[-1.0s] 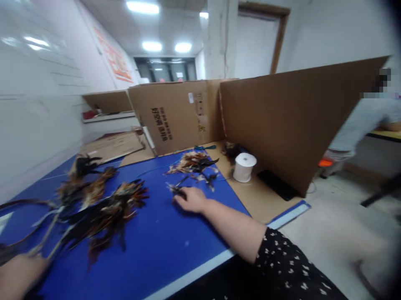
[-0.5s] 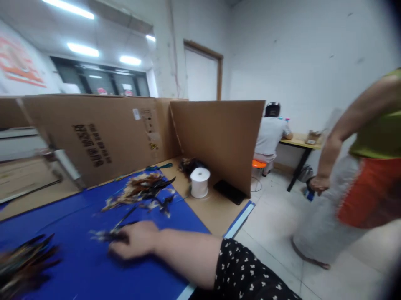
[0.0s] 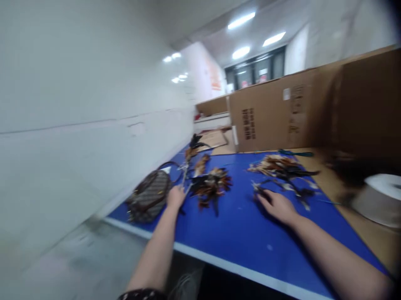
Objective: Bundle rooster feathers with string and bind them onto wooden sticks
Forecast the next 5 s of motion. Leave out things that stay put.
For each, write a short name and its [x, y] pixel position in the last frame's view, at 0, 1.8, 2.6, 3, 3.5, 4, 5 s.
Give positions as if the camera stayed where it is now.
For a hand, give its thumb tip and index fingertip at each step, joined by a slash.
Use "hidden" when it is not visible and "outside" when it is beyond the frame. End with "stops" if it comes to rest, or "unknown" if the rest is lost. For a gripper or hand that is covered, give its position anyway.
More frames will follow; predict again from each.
wooden stick with bound feathers: hidden [263, 147] [255, 147] [256, 147] [255, 146] [259, 146] [273, 143]
small bunch of black feathers: [262, 193] [281, 193] [279, 199] [279, 199] [280, 200] [281, 200] [285, 200]
right hand: [257, 195]/[257, 195] [270, 188]/[265, 190] [265, 194]/[263, 198] [266, 194]/[264, 200] [265, 195]/[264, 200] [268, 195]/[264, 201] [271, 194]/[264, 194]

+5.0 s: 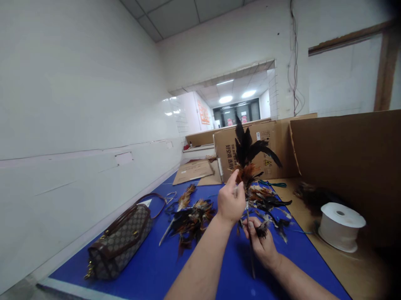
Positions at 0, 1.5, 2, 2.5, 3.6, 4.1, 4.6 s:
wooden stick with bound feathers: [246, 177] [236, 179] [249, 177] [246, 178] [175, 189] [175, 198] [174, 209]
small bunch of black feathers: [261, 230] [260, 231] [264, 223] [263, 224] [247, 221] [243, 226] [238, 231]
left hand: [243, 184]/[238, 172] [219, 165]/[224, 162] [219, 188]/[219, 192] unknown
right hand: [249, 224]/[244, 226] [247, 226]/[242, 228] [252, 218]/[247, 221] [252, 219]/[246, 222] [240, 223]/[242, 228] unknown

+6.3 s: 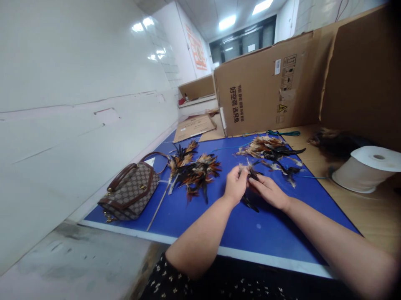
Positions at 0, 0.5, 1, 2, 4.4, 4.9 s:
small bunch of black feathers: [248, 187] [248, 185] [241, 194] [244, 202] stops
left hand: [249, 167]/[248, 172] [248, 168]/[253, 172] [241, 161]/[241, 170] [254, 172]/[251, 176] [248, 169]/[245, 176] [248, 169]/[246, 176]
right hand: [249, 179]/[251, 188] [246, 185]/[248, 196] [256, 170]/[254, 174] [255, 173]/[248, 167] unknown

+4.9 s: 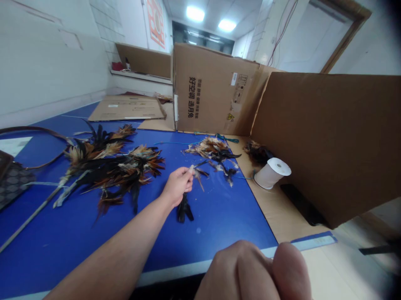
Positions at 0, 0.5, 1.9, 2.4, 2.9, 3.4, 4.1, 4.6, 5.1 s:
small bunch of black feathers: [185, 203] [183, 201] [176, 186] [177, 190] [180, 192] [182, 194] [190, 195] stops
left hand: [197, 168]/[193, 174] [195, 166]/[191, 174] [175, 154]/[176, 159] [181, 155]/[178, 163] [186, 158]/[185, 165] [189, 162]/[186, 170] [195, 164]/[195, 171] [200, 172]/[202, 176] [198, 171]/[198, 177]

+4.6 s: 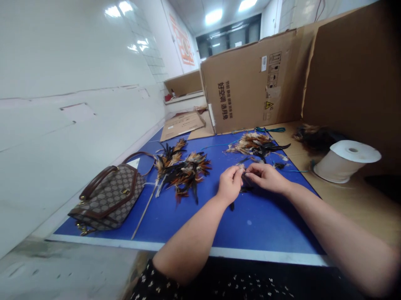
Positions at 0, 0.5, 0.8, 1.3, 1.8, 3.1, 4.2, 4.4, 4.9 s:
small bunch of black feathers: [238, 188] [237, 189] [237, 188] [241, 185] [239, 197] [235, 193] [237, 196] [237, 195] [243, 196]
left hand: [242, 169]/[245, 173] [241, 169]/[241, 175] [237, 168]/[239, 173] [244, 172]/[245, 178] [242, 167]/[244, 176] [238, 165]/[237, 169] [242, 167]/[244, 167] [242, 166]/[244, 168] [247, 172]/[245, 177]
right hand: [246, 176]/[248, 178] [246, 175]/[249, 178] [246, 170]/[248, 171] [245, 170]/[246, 173] [248, 161]/[245, 161] [241, 166]/[242, 168] [241, 169]/[244, 174] [240, 171]/[243, 176] [246, 170]/[239, 166]

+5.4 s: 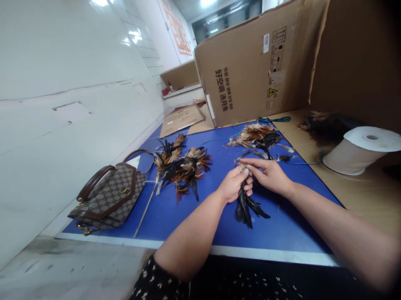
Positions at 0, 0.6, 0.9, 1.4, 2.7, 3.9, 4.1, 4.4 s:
right hand: [247, 167]/[239, 161] [247, 170]/[239, 164] [245, 167]/[244, 168] [257, 165]/[250, 167] [248, 171]/[254, 173] [258, 171]/[250, 165] [256, 174]/[247, 166] [257, 172]/[251, 162]

